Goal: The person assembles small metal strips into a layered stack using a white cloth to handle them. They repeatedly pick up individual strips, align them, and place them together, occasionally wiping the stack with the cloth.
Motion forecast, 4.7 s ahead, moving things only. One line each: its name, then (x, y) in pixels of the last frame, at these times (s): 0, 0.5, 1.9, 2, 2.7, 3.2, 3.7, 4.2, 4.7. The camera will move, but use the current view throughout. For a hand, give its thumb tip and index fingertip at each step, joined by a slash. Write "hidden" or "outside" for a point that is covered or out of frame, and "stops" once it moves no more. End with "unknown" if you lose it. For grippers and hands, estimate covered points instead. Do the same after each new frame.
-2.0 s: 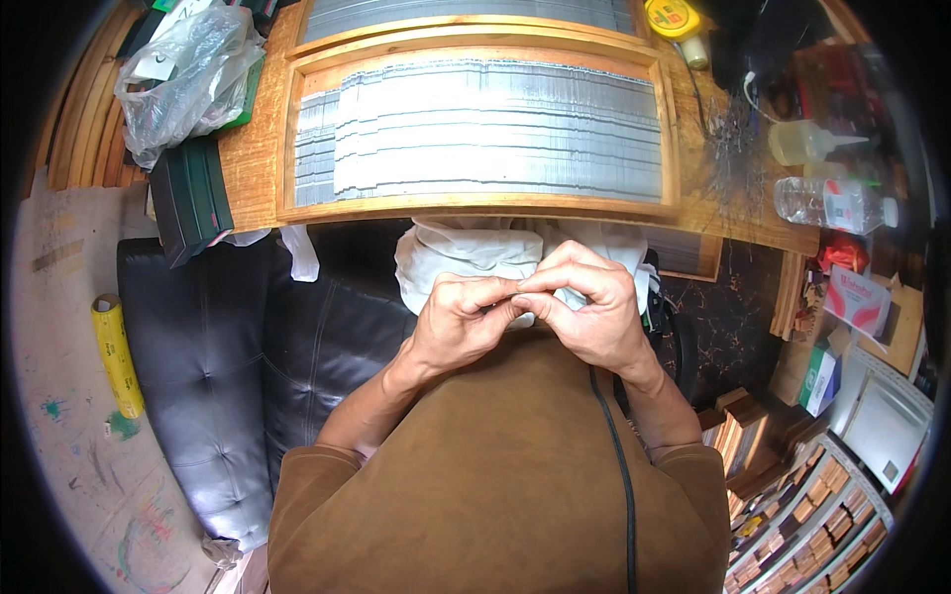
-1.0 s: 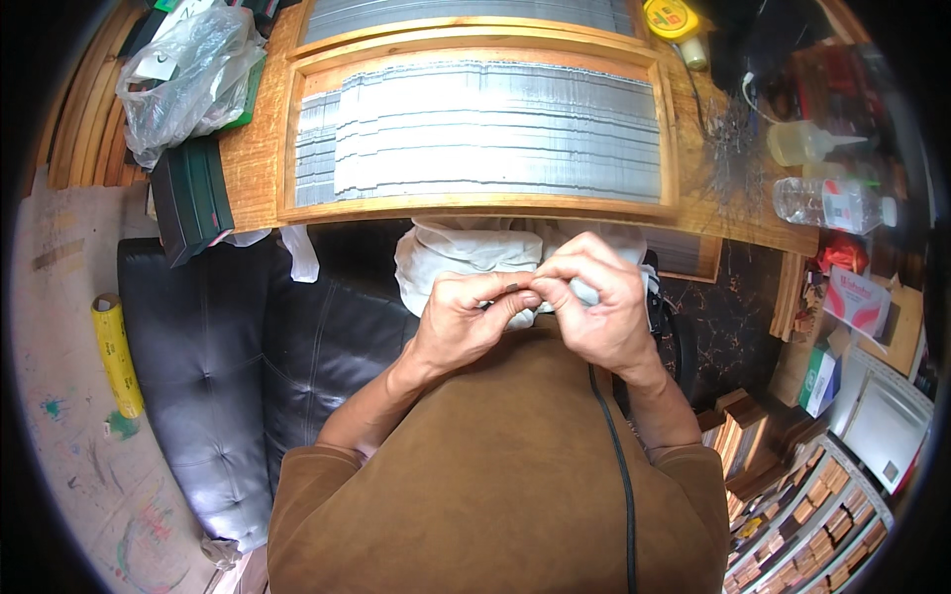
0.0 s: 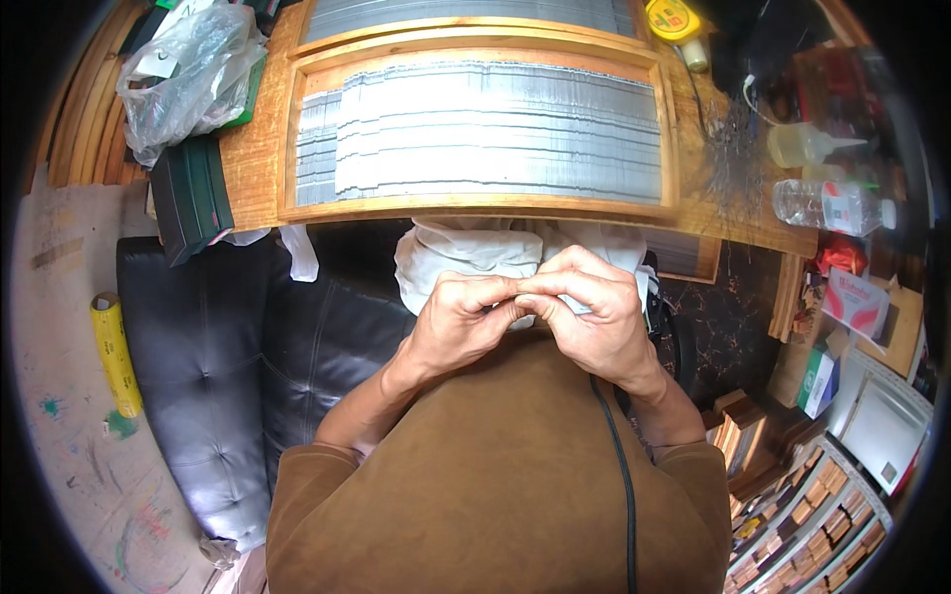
stack of thin gray metal strips: hidden hidden (518, 294) (518, 294) (747, 188) (665, 275) (539, 292) (535, 274) (536, 279)
left hand: (531, 305)/(536, 290) (530, 303)/(533, 295) (533, 303)/(543, 284) (534, 303)/(543, 284) (514, 279)/(522, 260) (556, 276)/(562, 263) (553, 271)/(556, 269) (552, 248)/(551, 250) (547, 262)/(544, 266)
right hand: (526, 299)/(523, 285) (525, 299)/(526, 286) (530, 291)/(530, 285) (531, 291)/(531, 285) (777, 141)/(772, 143) (688, 216)/(684, 216) (554, 297)/(570, 287) (524, 343)/(519, 328) (541, 323)/(549, 303)

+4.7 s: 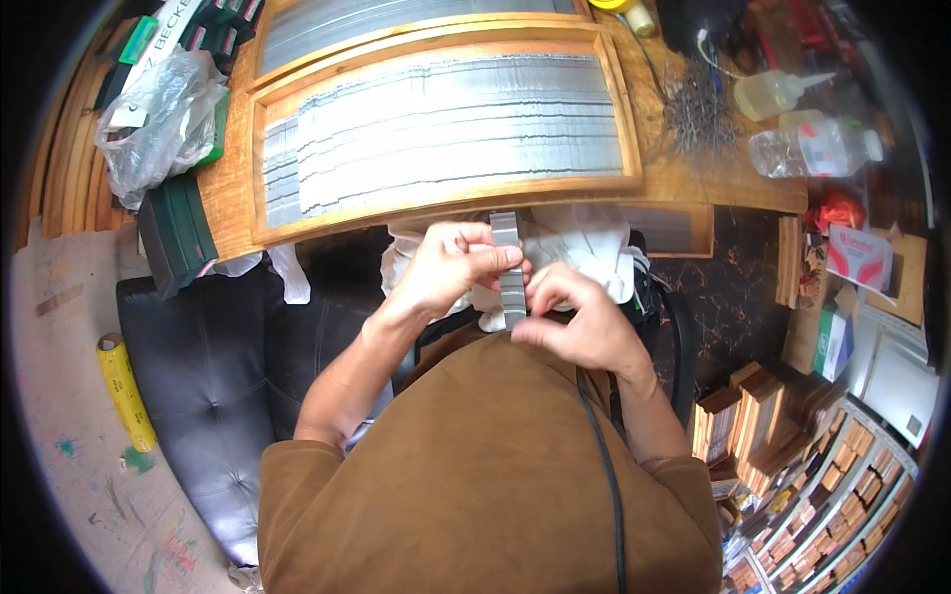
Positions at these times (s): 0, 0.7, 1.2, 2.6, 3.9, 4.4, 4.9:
stack of thin gray metal strips: (510, 272) (478, 291) hidden hidden (483, 285) hidden hidden
left hand: (518, 253)/(517, 257) (489, 291)/(500, 278) (494, 293)/(500, 294) (492, 295)/(498, 286) (499, 294)/(505, 280) stops
right hand: (520, 315)/(526, 294) (481, 287)/(477, 274) (485, 292)/(477, 273) (480, 292)/(477, 278) (490, 284)/(486, 273) stops

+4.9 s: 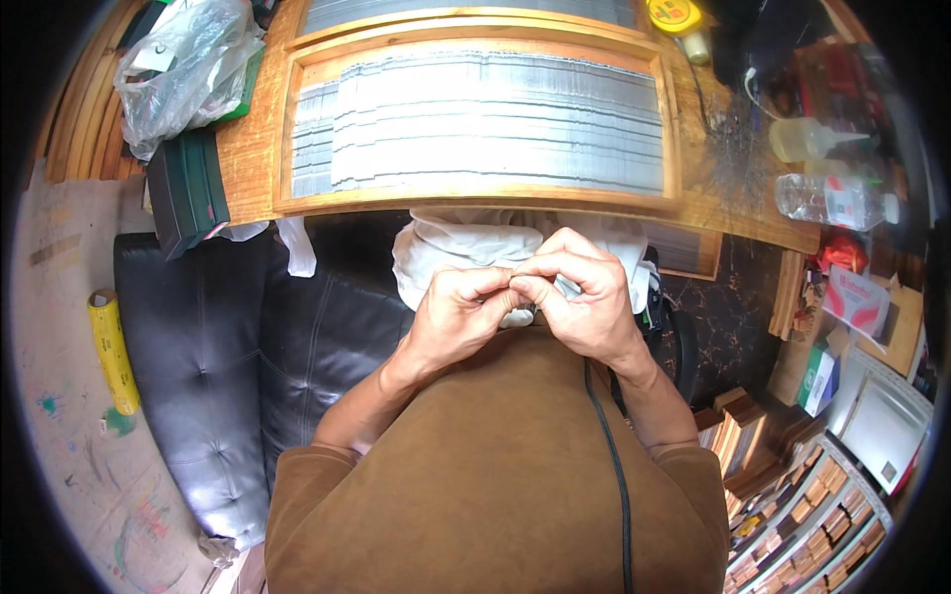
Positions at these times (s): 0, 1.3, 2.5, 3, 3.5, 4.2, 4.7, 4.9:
stack of thin gray metal strips: hidden (542, 206) (503, 284) (506, 303) (493, 276) hidden hidden hidden
left hand: (525, 293)/(532, 281) (534, 213)/(574, 185) (509, 273)/(511, 276) (515, 280)/(517, 285) (503, 282)/(507, 268) (516, 292)/(523, 277) (511, 294)/(518, 286) (514, 295)/(520, 289)
right hand: (521, 280)/(520, 272) (545, 219)/(543, 195) (501, 259)/(494, 246) (497, 257)/(495, 257) (496, 280)/(488, 261) (494, 278)/(494, 268) (504, 298)/(493, 281) (503, 299)/(495, 283)

